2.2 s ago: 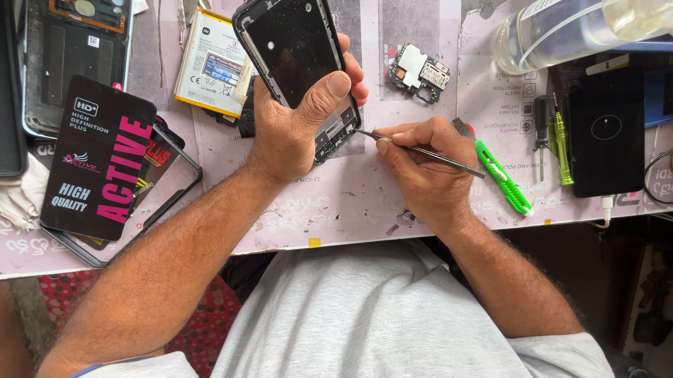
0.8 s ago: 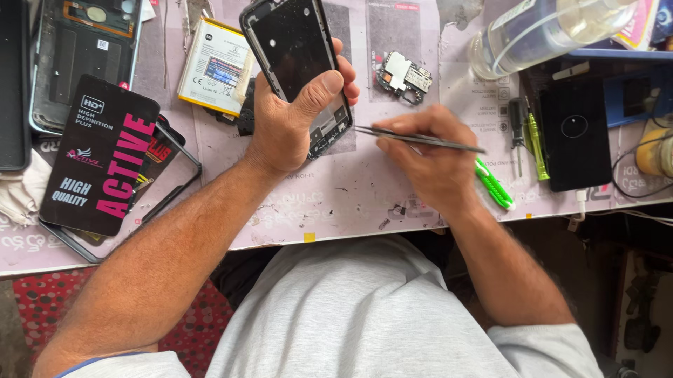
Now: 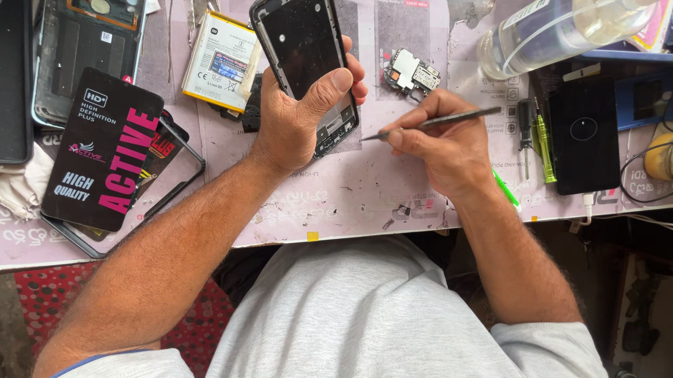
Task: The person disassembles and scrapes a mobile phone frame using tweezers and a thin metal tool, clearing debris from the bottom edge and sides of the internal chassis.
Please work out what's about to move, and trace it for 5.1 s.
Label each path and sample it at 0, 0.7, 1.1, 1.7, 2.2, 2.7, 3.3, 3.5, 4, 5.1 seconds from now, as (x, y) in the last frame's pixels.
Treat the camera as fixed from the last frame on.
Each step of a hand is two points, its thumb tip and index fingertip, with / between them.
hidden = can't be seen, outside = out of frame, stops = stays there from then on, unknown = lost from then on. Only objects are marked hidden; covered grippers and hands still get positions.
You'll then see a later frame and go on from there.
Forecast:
black phone frame: (306, 70) (306, 68) (307, 68) (305, 68) (311, 65) (310, 67) (306, 88) (316, 97) (305, 79) (304, 79)
metal tweezers: (432, 123) (392, 142) (361, 159) (401, 236) (443, 156) (439, 140) (423, 229) (443, 270) (407, 191) (354, 193)
left hand: (344, 77)/(348, 48) (343, 74)/(347, 46) (344, 75)/(349, 49) (341, 73)/(346, 46) (350, 74)/(356, 45) (350, 79)/(354, 50) (336, 81)/(344, 83) (332, 87)/(340, 92) (338, 81)/(343, 56) (339, 84)/(344, 58)
right hand: (397, 132)/(415, 125) (368, 136)/(367, 126) (372, 134)/(357, 124) (377, 209)/(396, 213) (430, 148)/(409, 149) (437, 140)/(423, 141) (431, 251)/(429, 249) (431, 291)/(436, 287) (376, 191)/(382, 179) (322, 171)/(323, 156)

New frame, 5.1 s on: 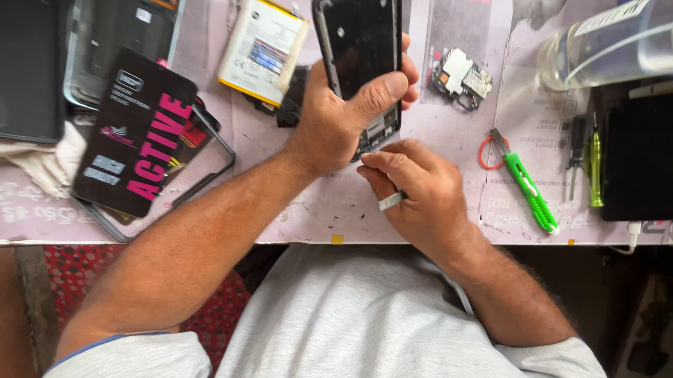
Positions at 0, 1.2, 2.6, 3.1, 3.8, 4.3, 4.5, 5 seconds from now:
black phone frame: (360, 70) (342, 70) (345, 63) (352, 63) (382, 47) (356, 43) (350, 36) (348, 38)
metal tweezers: (395, 198) (436, 287) (423, 193) (424, 190) (431, 167) (429, 170) (428, 171) (420, 173)
left hand: (399, 81)/(406, 50) (388, 89)/(398, 50) (382, 78)/(389, 52) (395, 89)/(397, 55) (390, 49)/(423, 41) (393, 42)/(406, 34) (387, 41)/(399, 32) (381, 42)/(395, 33)
right hand: (363, 171)/(367, 156) (396, 257)/(429, 269) (386, 181)/(400, 177) (387, 175)/(402, 173) (395, 160)/(409, 156) (385, 157)/(414, 153) (385, 157)/(410, 153) (376, 160)/(401, 156)

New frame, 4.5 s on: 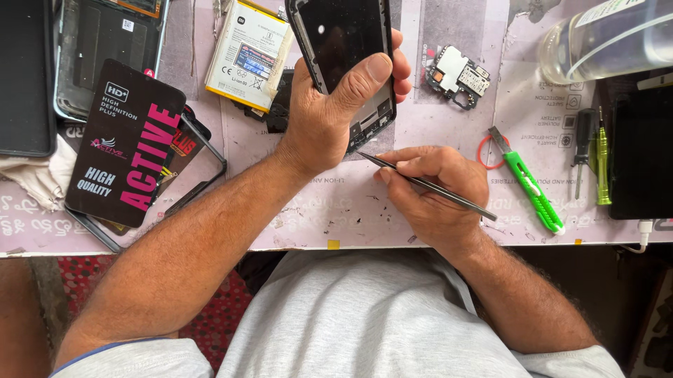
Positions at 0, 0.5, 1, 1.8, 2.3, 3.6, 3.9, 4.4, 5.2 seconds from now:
black phone frame: (344, 59) (343, 60) (341, 58) (343, 60) (341, 61) (366, 67) (366, 62) (352, 65) (349, 50)
metal tweezers: (427, 185) (419, 187) (425, 181) (434, 176) (433, 177) (442, 163) (444, 178) (442, 173) (432, 179)
left hand: (379, 65)/(394, 51) (374, 65)/(390, 51) (376, 68)/(392, 54) (376, 70)/(392, 55) (377, 71)/(390, 55) (393, 77)/(413, 45) (409, 89)/(420, 52) (392, 63)/(408, 43) (382, 56)/(398, 47)
right hand: (385, 170)/(409, 168) (376, 173)/(400, 170) (387, 165)/(407, 165) (394, 159)/(417, 161) (394, 157)/(416, 159) (402, 152)/(421, 152) (400, 162)/(418, 163) (401, 154)/(422, 156) (395, 160)/(416, 160)

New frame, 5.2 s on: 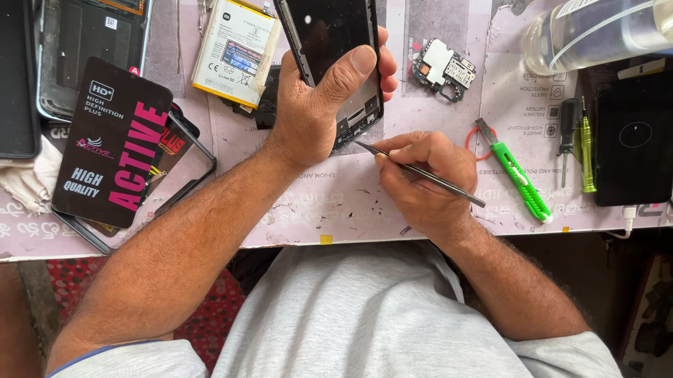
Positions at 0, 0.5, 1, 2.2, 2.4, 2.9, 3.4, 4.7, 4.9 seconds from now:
metal tweezers: (420, 173) (427, 167) (430, 166) (437, 160) (431, 162) (431, 162) (472, 149) (437, 158) (429, 152)
right hand: (383, 157)/(403, 155) (389, 148)/(409, 151) (392, 145)/(410, 148) (400, 138)/(419, 143) (395, 141)/(414, 145) (396, 141)/(414, 145) (443, 142)/(440, 130) (413, 164)/(414, 147) (401, 155)/(406, 137)

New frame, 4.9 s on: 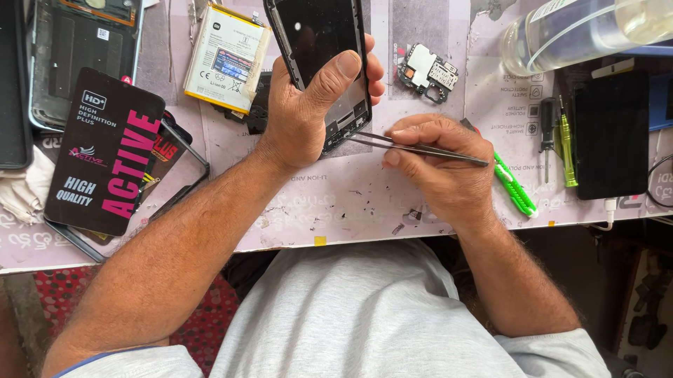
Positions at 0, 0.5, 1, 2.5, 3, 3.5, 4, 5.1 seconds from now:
right hand: (391, 153)/(395, 136) (386, 143)/(399, 141) (390, 136)/(404, 140) (388, 134)/(400, 135) (390, 133)/(404, 136) (390, 135)/(404, 137) (393, 132)/(405, 136) (394, 130)/(407, 134)

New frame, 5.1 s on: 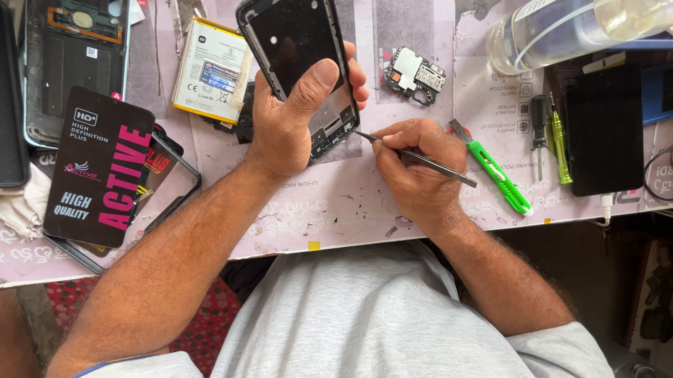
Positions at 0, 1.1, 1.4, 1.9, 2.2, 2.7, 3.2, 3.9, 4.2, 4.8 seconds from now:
metal tweezers: (415, 158) (417, 156) (414, 156) (415, 157) (415, 157) (418, 153) (362, 154) (357, 159) (414, 249) (453, 156)
left hand: (329, 70)/(347, 58) (326, 69)/(344, 54) (327, 70)/(346, 54) (326, 71)/(345, 56) (327, 70)/(346, 54) (323, 71)/(344, 58) (325, 72)/(347, 64) (320, 62)/(342, 57) (316, 62)/(342, 56) (318, 69)/(344, 61)
right hand: (379, 141)/(392, 145) (379, 139)/(391, 143) (380, 139)/(391, 144) (377, 139)/(390, 143) (378, 140)/(391, 144) (382, 142)/(393, 143) (361, 137)/(353, 131) (364, 117)/(378, 117) (392, 233)/(406, 231) (441, 126)/(409, 142)

